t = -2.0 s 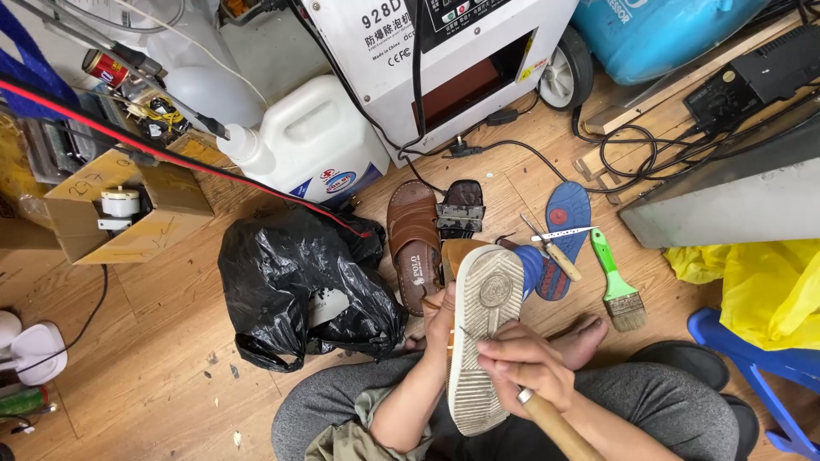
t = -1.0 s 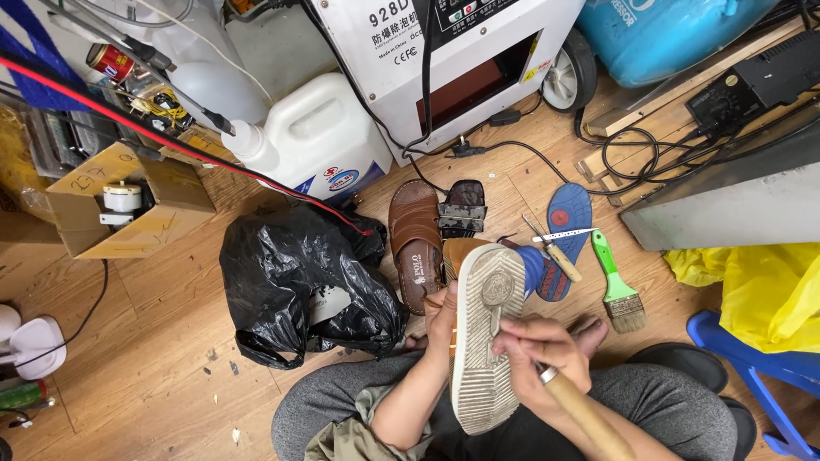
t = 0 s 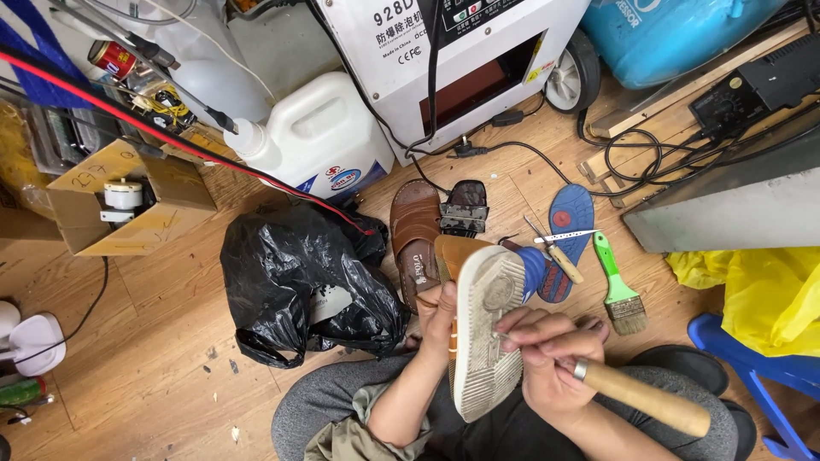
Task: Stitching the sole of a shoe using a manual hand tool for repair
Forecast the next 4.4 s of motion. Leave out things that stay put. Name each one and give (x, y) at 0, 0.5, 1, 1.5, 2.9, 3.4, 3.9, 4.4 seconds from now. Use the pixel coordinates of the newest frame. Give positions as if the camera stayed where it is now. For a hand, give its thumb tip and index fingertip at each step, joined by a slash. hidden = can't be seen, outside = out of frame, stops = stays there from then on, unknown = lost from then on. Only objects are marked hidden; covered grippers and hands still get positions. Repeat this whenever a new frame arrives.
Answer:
tan sandal with white ridged sole: (486, 330) (488, 328) (485, 327) (495, 304) (505, 329) stops
stitching awl with thick wooden handle: (605, 379) (612, 374) (594, 387) (602, 329) (597, 376) (605, 365) (595, 371) (600, 365)
left hand: (449, 291)/(459, 316) (454, 295)/(458, 320) (452, 292)/(458, 317) (479, 297)/(470, 261) (516, 337)/(473, 258) stops
right hand: (530, 352)/(547, 348) (537, 348)/(556, 347) (523, 357)/(543, 354) (535, 328)/(550, 323) (520, 346)/(518, 329) (521, 344)/(530, 337) (514, 343)/(524, 338) (525, 335)/(526, 331)

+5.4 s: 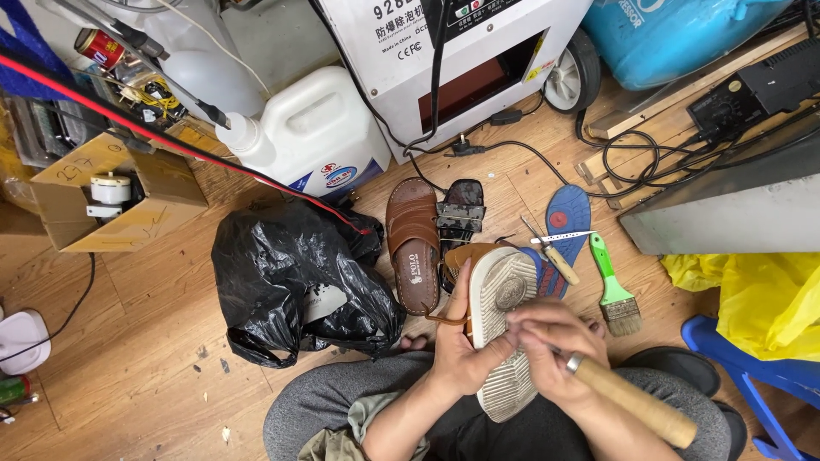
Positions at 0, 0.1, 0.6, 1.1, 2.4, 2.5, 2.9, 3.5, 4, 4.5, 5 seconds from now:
tan sandal with white ridged sole: (502, 329) (503, 330) (500, 330) (503, 333) (492, 335) (467, 337) (384, 361) (374, 373) (429, 349) (524, 342) (529, 340)
stitching awl with thick wooden handle: (594, 375) (590, 377) (588, 389) (585, 382) (565, 387) (545, 371) (449, 401) (428, 388) (492, 364) (611, 369) (612, 375)
left hand: (513, 337)/(469, 263) (512, 338)/(470, 261) (510, 339)/(469, 261) (512, 337)/(474, 262) (492, 348)/(458, 266) (472, 348)/(428, 274) (390, 377)/(330, 316) (375, 379)/(320, 328) (431, 361)/(391, 289) (528, 347)/(492, 267) (530, 345)/(499, 264)
right hand: (521, 332)/(527, 336) (519, 331)/(528, 332) (515, 352)/(522, 345) (518, 334)/(529, 332) (494, 337)/(507, 335) (474, 325)/(482, 329) (381, 379)/(386, 375) (363, 371)/(372, 368) (428, 341)/(440, 341) (543, 327)/(546, 319) (535, 334)/(548, 331)

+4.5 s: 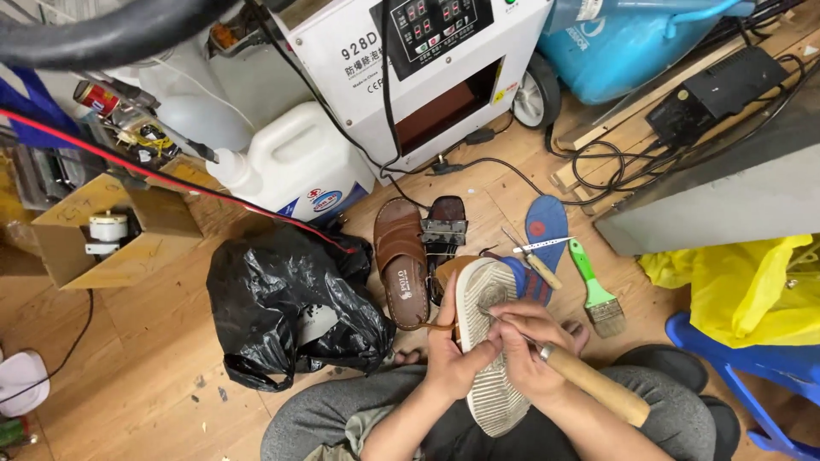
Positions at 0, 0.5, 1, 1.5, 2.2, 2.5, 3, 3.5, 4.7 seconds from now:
stitching awl with thick wooden handle: (564, 362) (564, 368) (577, 359) (580, 354) (559, 375) (572, 361) (599, 345) (589, 226) (491, 242)
grooving tool with slim wooden handle: (533, 261) (533, 261) (533, 261) (533, 261) (533, 261) (533, 261) (533, 261) (533, 261) (580, 245)
left hand: (493, 347)/(457, 274) (494, 346)/(462, 271) (502, 344)/(463, 270) (501, 345)/(466, 270) (493, 348)/(463, 270) (503, 344)/(466, 270) (511, 350)/(477, 274) (488, 333)/(446, 259) (480, 348)/(447, 266)
right hand: (503, 327)/(505, 319) (496, 334)/(506, 330) (514, 325)/(522, 319) (519, 318)/(528, 310) (493, 336)/(504, 333) (505, 325)/(514, 319) (528, 316)/(535, 308) (584, 260)/(588, 264) (580, 254)/(558, 238)

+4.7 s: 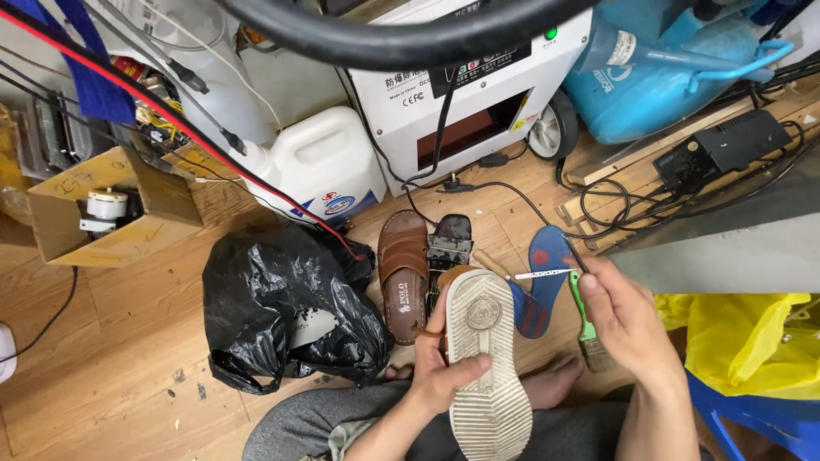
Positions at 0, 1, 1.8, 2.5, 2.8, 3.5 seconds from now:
grooving tool with slim wooden handle: (587, 273) (555, 314) (551, 320) stops
left hand: (485, 367)/(457, 283) (486, 373)/(463, 287) (490, 385)/(471, 296) (494, 387)/(477, 301) (496, 387)/(481, 301) (490, 382)/(476, 298)
right hand: (587, 281)/(566, 265) (575, 333)/(539, 290) (559, 337)/(532, 291) (561, 336)/(538, 290) stops

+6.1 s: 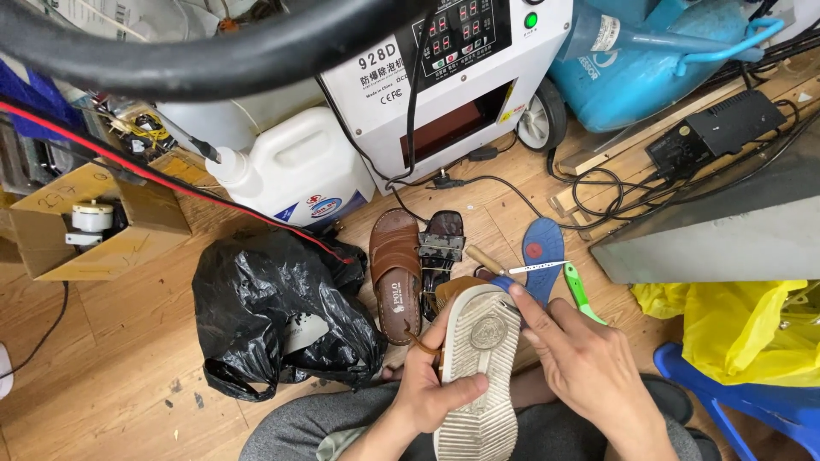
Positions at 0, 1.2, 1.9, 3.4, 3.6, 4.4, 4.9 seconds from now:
right hand: (540, 431)/(536, 400) (545, 338)/(504, 294) stops

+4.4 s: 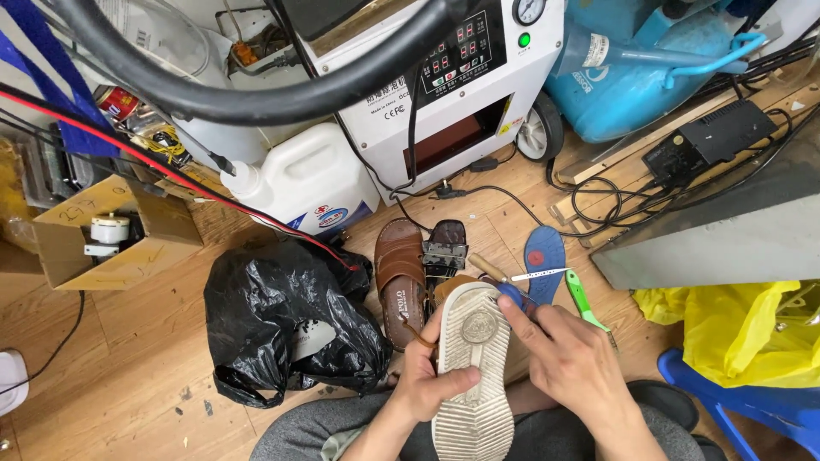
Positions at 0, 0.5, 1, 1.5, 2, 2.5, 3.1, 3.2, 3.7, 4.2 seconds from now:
tan sandal with white ridged sole: (473, 371) (468, 372) (440, 386) (424, 382) (422, 387) (425, 391) (429, 392) (426, 390) (428, 387) (436, 388)
grooving tool with slim wooden handle: (533, 321) (532, 320) (573, 316) (572, 318) (562, 322) (559, 328) (559, 329) (560, 330) (560, 327) (542, 325)
left hand: (471, 379)/(462, 300) (469, 379)/(461, 297) (452, 388)/(478, 315) (438, 378)/(475, 319) (432, 390)/(473, 331) (438, 393)/(475, 336) (443, 393)/(479, 335) (438, 392)/(475, 331) (441, 389)/(475, 330) (448, 389)/(479, 329)
right hand: (544, 341)/(502, 295) (544, 343)/(503, 295) (578, 343)/(534, 305) (566, 336)/(524, 308) (548, 335)/(511, 316) (536, 325)/(500, 311) (537, 330)/(500, 313) (546, 340)/(506, 313) (544, 335)/(505, 310) (528, 323)/(495, 307)

